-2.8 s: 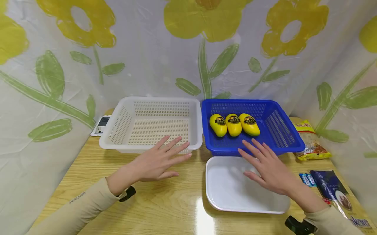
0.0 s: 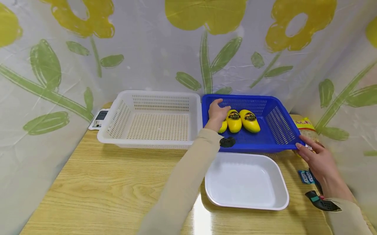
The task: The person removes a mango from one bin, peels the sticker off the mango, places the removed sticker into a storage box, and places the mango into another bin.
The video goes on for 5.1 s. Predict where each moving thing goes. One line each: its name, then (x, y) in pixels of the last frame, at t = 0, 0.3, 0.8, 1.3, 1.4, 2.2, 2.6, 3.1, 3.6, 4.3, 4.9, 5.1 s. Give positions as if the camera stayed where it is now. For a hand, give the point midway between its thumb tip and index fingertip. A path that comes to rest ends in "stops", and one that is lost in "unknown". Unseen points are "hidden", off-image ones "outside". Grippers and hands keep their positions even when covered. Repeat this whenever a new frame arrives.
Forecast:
yellow mango: (221, 125) (221, 125) (222, 125) (223, 123) (223, 123) (226, 115) (227, 118) (231, 111) (224, 112) (200, 140) (176, 179) (173, 177)
black and gold sticker: hidden hidden hidden (224, 116) (224, 116) (224, 109) (226, 111) (231, 106) (226, 108) (204, 138) (178, 179) (175, 178)
left hand: (220, 103) (221, 107) (219, 115) (220, 117) (220, 117) (223, 109) (225, 111) (230, 106) (224, 108) (202, 140) (176, 181) (175, 179)

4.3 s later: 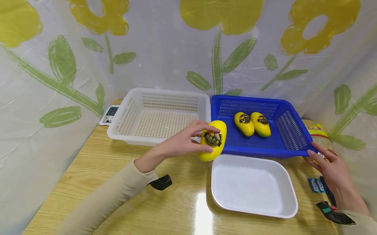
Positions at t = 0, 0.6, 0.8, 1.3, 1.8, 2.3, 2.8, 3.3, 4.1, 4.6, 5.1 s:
yellow mango: (213, 141) (184, 179) (180, 177) (180, 173) stops
black and gold sticker: (213, 139) (185, 179) (182, 177) (183, 170) stops
left hand: (211, 141) (183, 181) (181, 179) (182, 171) (182, 168) stops
right hand: (301, 145) (301, 146) (301, 145) (297, 141) (231, 154) (196, 163) (185, 167) (182, 167) stops

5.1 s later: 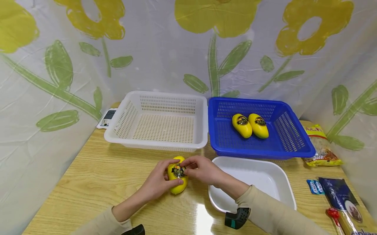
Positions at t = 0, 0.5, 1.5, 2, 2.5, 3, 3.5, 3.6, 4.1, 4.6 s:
black and gold sticker: (178, 171) (178, 171) (178, 172) (181, 171) (185, 166) (210, 163) (232, 164) (234, 165) (234, 173) (226, 180)
right hand: (179, 168) (178, 169) (178, 169) (178, 169) (183, 164) (207, 160) (228, 162) (230, 162) (228, 169) (221, 176)

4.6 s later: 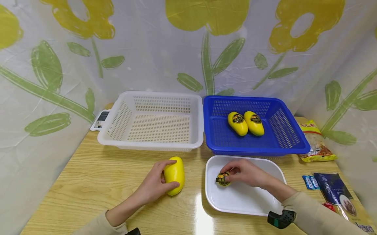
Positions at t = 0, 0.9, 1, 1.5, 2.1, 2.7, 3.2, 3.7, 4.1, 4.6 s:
left hand: (174, 172) (174, 172) (174, 172) (174, 172) (174, 172) (173, 172) (173, 172) (171, 171) (149, 153) (107, 128)
right hand: (218, 175) (215, 177) (215, 177) (214, 177) (214, 178) (214, 179) (210, 179) (213, 170) (199, 157) (187, 160)

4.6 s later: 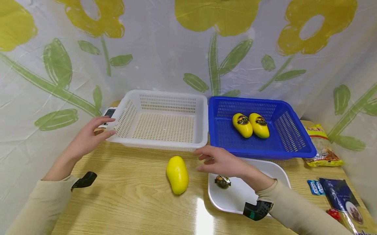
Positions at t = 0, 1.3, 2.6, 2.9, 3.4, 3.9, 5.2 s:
yellow mango: (177, 174) (172, 170) (187, 176) (199, 172) (218, 141) (196, 104) (176, 128)
right hand: (190, 160) (163, 165) (179, 173) (195, 170) (215, 136) (190, 99) (170, 121)

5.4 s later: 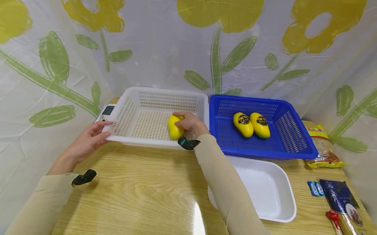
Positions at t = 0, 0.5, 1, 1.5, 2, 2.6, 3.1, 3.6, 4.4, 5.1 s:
left hand: (110, 128) (110, 128) (110, 128) (110, 128) (111, 128) (111, 128) (111, 128) (106, 122) (151, 112) (199, 126)
right hand: (170, 119) (170, 119) (170, 119) (175, 114) (223, 141) (278, 171) (314, 149) (303, 143) stops

